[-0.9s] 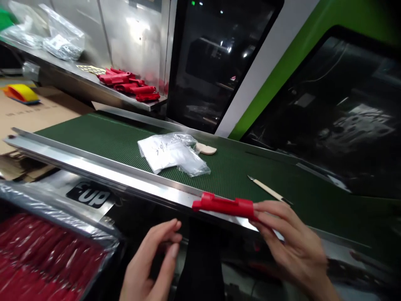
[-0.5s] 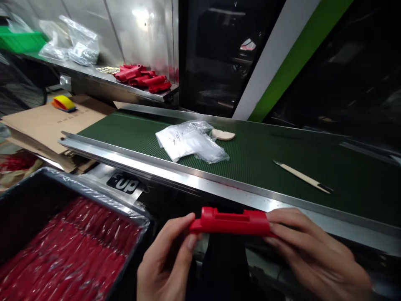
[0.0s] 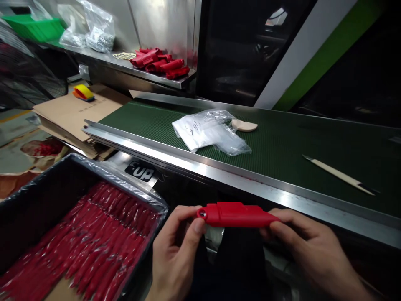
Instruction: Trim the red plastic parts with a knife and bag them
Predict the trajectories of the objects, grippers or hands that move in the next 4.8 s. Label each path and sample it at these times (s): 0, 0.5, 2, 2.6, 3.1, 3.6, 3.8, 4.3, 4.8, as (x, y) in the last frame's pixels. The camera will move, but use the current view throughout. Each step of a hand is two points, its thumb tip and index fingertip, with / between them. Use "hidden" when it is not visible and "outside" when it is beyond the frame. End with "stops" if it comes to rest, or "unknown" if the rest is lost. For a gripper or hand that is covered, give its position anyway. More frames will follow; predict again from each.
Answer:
red plastic part: (237, 216) (216, 209) hidden hidden hidden (190, 264) (190, 258) (216, 255) (232, 250)
small clear plastic bag: hidden hidden hidden (216, 134) (224, 114) (202, 240) (214, 241) (221, 234) (217, 237)
left hand: (200, 217)/(202, 212) (180, 210)/(182, 203) unknown
right hand: (269, 223)/(263, 225) (248, 222)/(237, 216) (227, 139)/(230, 139) (222, 141)/(225, 141) (243, 106)/(244, 110) (205, 242)/(209, 261) (222, 229)/(227, 250) (240, 270)/(229, 272) (261, 297)/(245, 285)

